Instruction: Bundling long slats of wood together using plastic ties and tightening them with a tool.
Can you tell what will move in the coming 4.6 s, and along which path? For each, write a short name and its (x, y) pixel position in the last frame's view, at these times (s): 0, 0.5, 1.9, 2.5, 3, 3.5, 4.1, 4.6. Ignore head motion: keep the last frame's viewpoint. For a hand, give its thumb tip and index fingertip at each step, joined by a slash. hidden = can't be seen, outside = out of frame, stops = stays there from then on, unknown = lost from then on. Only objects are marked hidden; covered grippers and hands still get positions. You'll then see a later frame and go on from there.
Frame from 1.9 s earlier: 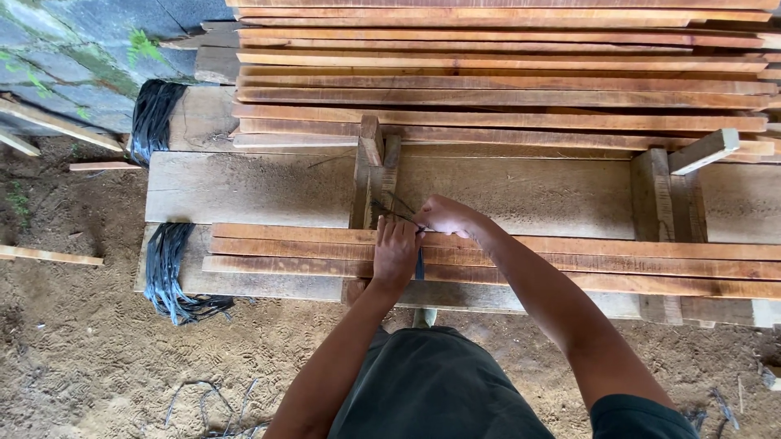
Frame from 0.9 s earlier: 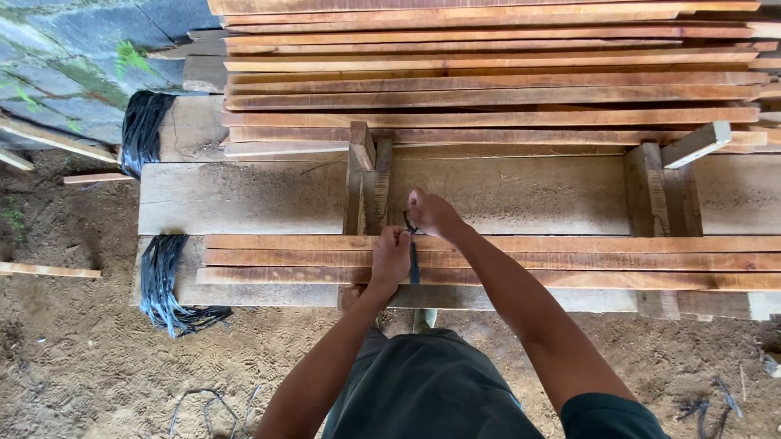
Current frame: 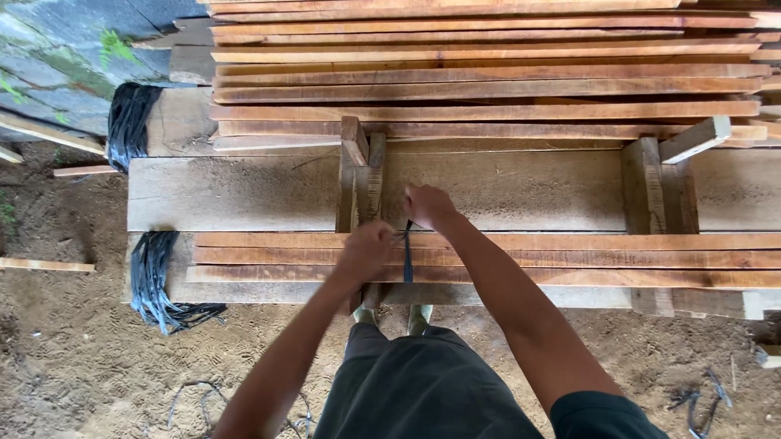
bundle of wooden slats: (515, 259) (513, 257) (466, 280) (459, 284) (481, 273) (489, 268) (499, 271) (499, 271)
black plastic tie: hidden hidden hidden hidden hidden (127, 250) (102, 265) (266, 307)
left hand: (392, 234)/(392, 238) (331, 225)/(324, 239) (138, 251)/(162, 232) (192, 251)/(200, 227) (136, 259)/(141, 263) (119, 258)/(134, 266) (100, 274)/(116, 271) (209, 274)/(225, 262)
right hand: (404, 204)/(409, 205) (422, 218)/(448, 237) (239, 256)/(269, 232) (256, 249)/(269, 245) (254, 249)/(267, 241) (256, 249)/(266, 239) (129, 305)/(159, 270) (311, 341)/(303, 336)

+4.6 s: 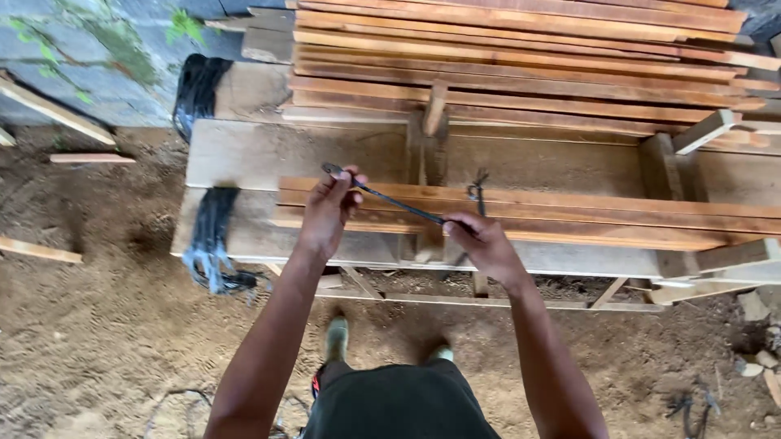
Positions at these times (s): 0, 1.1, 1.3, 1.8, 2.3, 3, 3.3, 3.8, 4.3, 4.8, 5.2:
bundle of wooden slats: (555, 219) (555, 219) (555, 219) (553, 216) (552, 217) (583, 210) (585, 214) (588, 216) (573, 216) (556, 215) (556, 215)
black plastic tie: (398, 204) (584, 194) (583, 182) (673, 158) (637, 183) (674, 186) (667, 190) (665, 193) (661, 189) (640, 206) (653, 207)
left hand: (344, 174)/(354, 168) (549, 170)/(550, 168) (541, 182)/(521, 165) (544, 244)/(546, 192) (610, 250)/(603, 197) (629, 248)/(619, 198) (638, 247)/(630, 197) (641, 247)/(667, 205) (618, 259)/(641, 254) (621, 262)/(630, 246) (631, 234)/(623, 237)
right hand: (444, 230)/(435, 226) (626, 222)/(622, 218) (637, 202)/(633, 198) (677, 165)/(677, 163) (644, 189)/(645, 192) (679, 191)/(678, 194) (672, 194)/(672, 194) (667, 197)/(663, 195) (664, 194)/(661, 191) (632, 195)/(625, 200) (647, 186)/(641, 193)

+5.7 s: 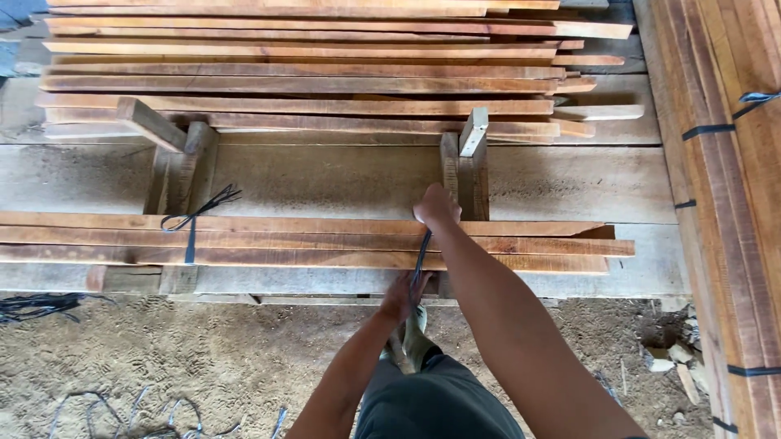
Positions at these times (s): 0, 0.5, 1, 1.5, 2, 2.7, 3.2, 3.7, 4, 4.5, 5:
black plastic tie: (425, 241) (454, 270) (444, 307) (449, 262) (433, 229) (430, 226) (425, 221) (423, 222) (432, 225) (428, 232) (425, 232)
left hand: (431, 283)/(430, 282) (424, 310)/(436, 301) (429, 315)/(444, 300) (433, 274)/(434, 271) (436, 217)/(437, 210) (437, 194)/(428, 211) (430, 199)/(425, 200) (431, 197)/(426, 200) (443, 209)/(431, 224) (435, 213)/(438, 218) (435, 215)/(430, 214)
right hand: (422, 210)/(428, 206) (432, 211)/(435, 220) (432, 259)/(431, 260) (435, 214)/(426, 208) (415, 191)/(419, 190) (444, 183)/(442, 185) (436, 186)/(441, 188) (430, 198)/(429, 192) (437, 185)/(435, 187) (450, 211)/(450, 205) (449, 217)/(444, 211)

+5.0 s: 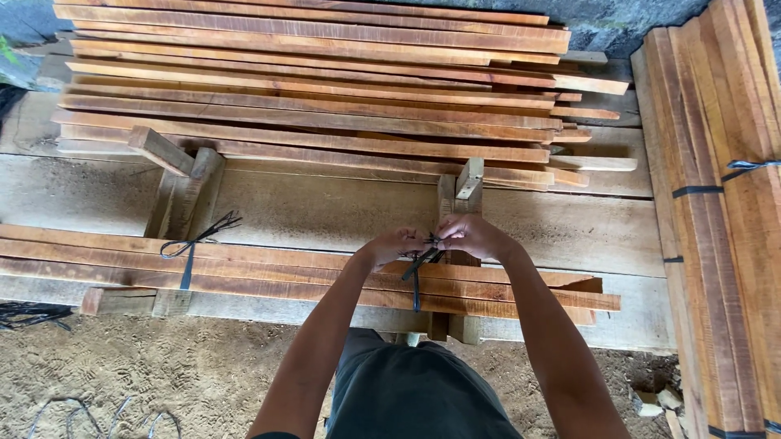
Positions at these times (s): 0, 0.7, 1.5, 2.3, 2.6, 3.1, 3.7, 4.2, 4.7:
left hand: (428, 247)/(424, 246) (421, 233)/(422, 245) (418, 229)/(420, 229) (420, 234)/(421, 231) (427, 246)/(425, 237) (424, 236)/(426, 247) (421, 231)/(421, 248) (423, 227)/(420, 242) (423, 232)/(424, 233)
right hand: (442, 250)/(437, 244) (445, 244)/(440, 233) (428, 235)/(425, 234) (419, 224)/(422, 226) (432, 219)/(433, 224) (439, 250)/(436, 247) (439, 245)/(428, 237) (431, 246)/(429, 243) (427, 225)/(428, 226)

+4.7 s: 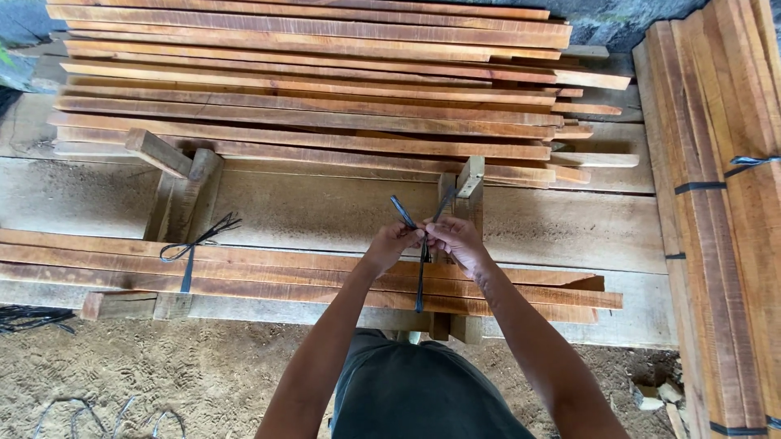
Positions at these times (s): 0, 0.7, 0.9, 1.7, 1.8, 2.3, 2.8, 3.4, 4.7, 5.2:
black plastic tie: (422, 257) (420, 261) (420, 267) (414, 279) (413, 276) (411, 280) (409, 286) (406, 276) (411, 284) (408, 287)
left hand: (422, 232)/(424, 232) (406, 265)/(397, 261) (411, 267)/(409, 268) (402, 262)/(410, 285) (404, 270)/(414, 294) (407, 277)/(415, 306) (399, 269)/(409, 298) (399, 269)/(411, 293) (404, 271)/(413, 293) (397, 270)/(397, 298)
right hand: (426, 225)/(427, 225) (438, 232)/(444, 234) (429, 231)/(433, 232) (427, 207)/(429, 220) (420, 211)/(424, 223) (395, 230)/(403, 246) (398, 236)/(403, 250) (393, 224)/(401, 241) (393, 238)/(400, 243) (406, 222)/(411, 240)

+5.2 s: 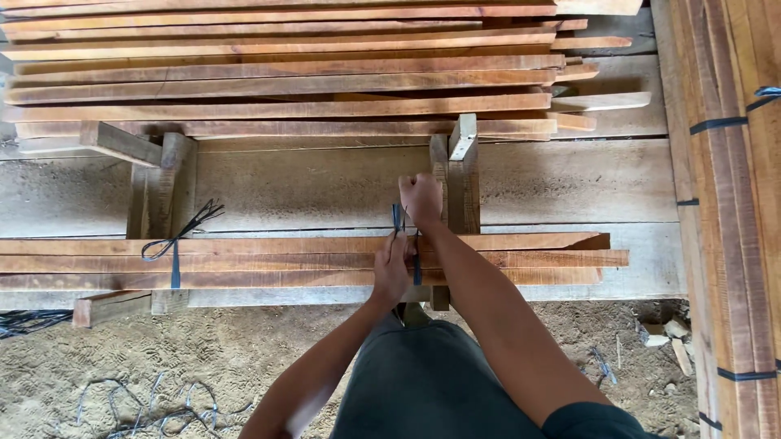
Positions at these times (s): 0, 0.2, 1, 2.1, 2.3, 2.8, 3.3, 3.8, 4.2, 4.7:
black plastic tie: (414, 246) (413, 244) (412, 248) (417, 235) (414, 237) (416, 244) (415, 244) (420, 235) (421, 229) (421, 236)
left hand: (400, 229)/(403, 258) (397, 229)/(404, 257) (397, 230)/(407, 256) (414, 205)/(408, 219) (402, 194)/(397, 207) (398, 189)/(398, 202) (406, 242)/(399, 228) (414, 204)/(411, 226) (422, 216)/(418, 218) (420, 225)/(417, 222)
right hand: (407, 180)/(413, 199) (403, 181)/(410, 199) (400, 183)/(406, 200) (444, 185)/(445, 198) (430, 209)/(438, 211) (417, 247)/(410, 236) (419, 247)/(412, 226) (433, 241)/(416, 226) (444, 211)/(428, 187) (407, 187)/(393, 158)

